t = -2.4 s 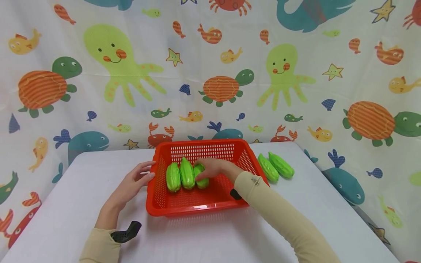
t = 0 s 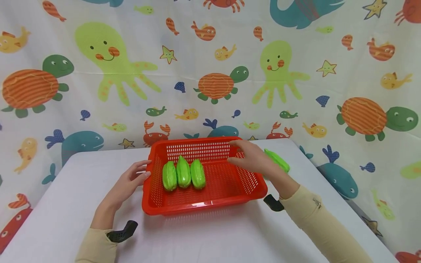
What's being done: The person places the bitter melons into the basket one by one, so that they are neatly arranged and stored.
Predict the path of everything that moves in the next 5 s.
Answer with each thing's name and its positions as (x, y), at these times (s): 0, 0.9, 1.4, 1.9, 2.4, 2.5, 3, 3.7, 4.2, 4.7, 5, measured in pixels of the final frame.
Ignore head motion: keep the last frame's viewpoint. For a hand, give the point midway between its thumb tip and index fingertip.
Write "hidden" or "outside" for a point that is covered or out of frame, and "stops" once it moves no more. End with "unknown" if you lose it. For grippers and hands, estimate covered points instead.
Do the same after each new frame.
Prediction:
green bitter melon: (263, 165) (263, 165) (263, 165) (263, 165) (263, 164) (263, 165) (263, 165) (268, 155) (267, 147) (255, 141) (246, 139)
right hand: (225, 152) (260, 159) (261, 159) (260, 161) (256, 163) (255, 164) (254, 167) (261, 153) (263, 141) (250, 137) (239, 136)

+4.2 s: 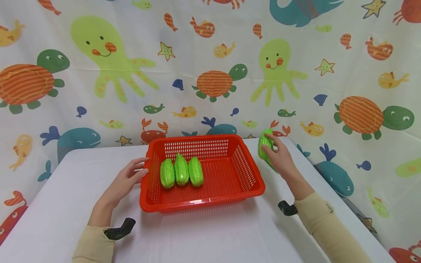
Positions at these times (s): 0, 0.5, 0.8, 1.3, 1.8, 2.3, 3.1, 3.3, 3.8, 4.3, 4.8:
green bitter melon: (266, 145) (254, 139) (245, 137) (230, 137) (224, 136) (220, 141) (216, 142) (213, 149) (211, 159) (211, 166) (210, 169)
right hand: (261, 139) (248, 135) (237, 135) (222, 133) (215, 132) (211, 137) (206, 139) (203, 148) (200, 159) (200, 168) (199, 170)

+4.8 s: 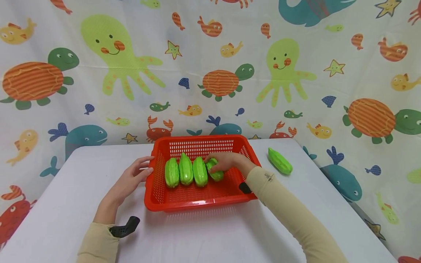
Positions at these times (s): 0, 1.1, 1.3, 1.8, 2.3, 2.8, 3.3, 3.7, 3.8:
right hand: (203, 169) (203, 169) (202, 168) (203, 165) (203, 162) (206, 158) (217, 149) (232, 140) (233, 139)

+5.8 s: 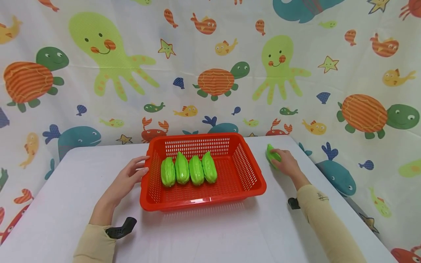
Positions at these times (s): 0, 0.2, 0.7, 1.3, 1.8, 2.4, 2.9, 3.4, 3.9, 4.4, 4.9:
green bitter melon: (273, 157) (274, 157) (274, 159) (268, 148) (256, 136) (235, 135) (229, 135) (225, 137) (219, 143) (221, 158) (223, 162)
right hand: (268, 157) (269, 157) (267, 159) (263, 143) (250, 131) (228, 130) (221, 130) (217, 131) (211, 139) (211, 155) (213, 160)

